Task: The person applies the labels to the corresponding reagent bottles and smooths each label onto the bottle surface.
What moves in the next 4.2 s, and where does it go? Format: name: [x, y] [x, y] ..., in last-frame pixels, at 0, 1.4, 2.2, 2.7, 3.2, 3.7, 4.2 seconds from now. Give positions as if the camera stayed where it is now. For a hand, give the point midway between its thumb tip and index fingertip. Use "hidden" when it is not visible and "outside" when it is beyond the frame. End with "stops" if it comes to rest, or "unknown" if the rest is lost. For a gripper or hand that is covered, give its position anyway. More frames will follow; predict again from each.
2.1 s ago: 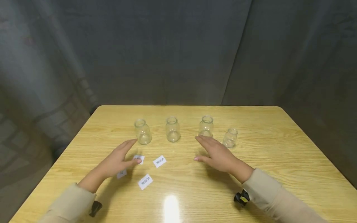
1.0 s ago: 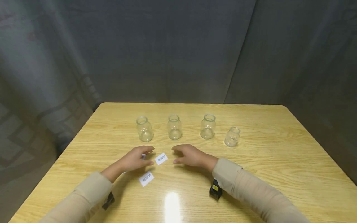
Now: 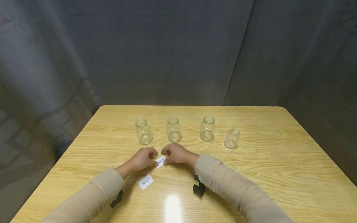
white printed label: [161, 162] [161, 161] [163, 155] [166, 150] [167, 148] [169, 147] [173, 147]
left hand: [159, 162] [160, 162] [161, 154] [162, 151] [164, 150] [165, 145] [168, 149]
right hand: [164, 160] [165, 161] [168, 152] [170, 151] [170, 147] [172, 148] [176, 144]

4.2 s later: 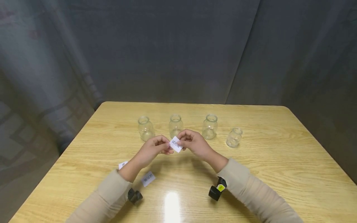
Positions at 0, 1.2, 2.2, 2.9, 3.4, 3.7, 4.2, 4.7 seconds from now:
blank label backing paper: hidden hidden hidden hidden [172, 149] [171, 151] [175, 166] [175, 166]
left hand: [171, 147] [173, 152] [176, 153] [171, 155] [170, 151] [169, 155] [169, 157] [175, 150]
right hand: [179, 142] [181, 146] [176, 153] [179, 152] [182, 149] [186, 146] [188, 145] [183, 148]

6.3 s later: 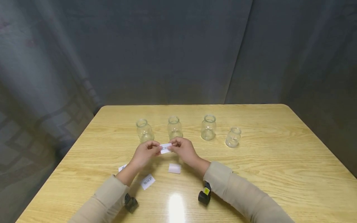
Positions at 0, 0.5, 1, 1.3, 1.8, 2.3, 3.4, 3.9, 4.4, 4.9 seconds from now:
white printed label: [166, 148] [157, 145] [151, 142] [149, 140] [147, 139] stops
left hand: [162, 149] [154, 146] [146, 143] [144, 141] [143, 140] [143, 139] [142, 133] [143, 134] [142, 134] [136, 137]
right hand: [169, 147] [162, 143] [155, 141] [153, 138] [151, 137] [152, 135] [151, 130] [151, 131] [151, 131] [151, 135]

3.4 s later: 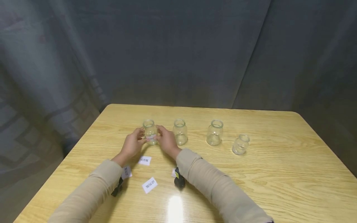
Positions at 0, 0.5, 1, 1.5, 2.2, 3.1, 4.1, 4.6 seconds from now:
white printed label: [145, 160] [145, 160] [145, 160] [145, 160] [145, 160] [145, 161] [154, 157] [164, 151]
left hand: [147, 135] [147, 136] [146, 136] [140, 138] [140, 151] [141, 158] [152, 153] [161, 147]
right hand: [155, 132] [156, 133] [155, 133] [155, 137] [154, 155] [151, 159] [156, 157] [165, 150]

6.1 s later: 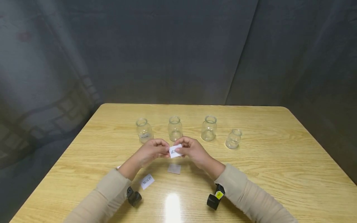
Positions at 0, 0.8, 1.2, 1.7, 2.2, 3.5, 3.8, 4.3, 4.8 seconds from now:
white printed label: [176, 151] [174, 150] [176, 153] [176, 155] [178, 155] [179, 154] [178, 149] [177, 143] [176, 139]
blank label backing paper: hidden hidden hidden [171, 155] [172, 155] [172, 165] stops
left hand: [170, 151] [175, 151] [175, 153] [171, 154] [172, 155] [177, 154] [175, 150] [175, 143] [174, 139]
right hand: [176, 149] [176, 153] [177, 154] [179, 155] [181, 155] [182, 150] [184, 150] [183, 142] [183, 138]

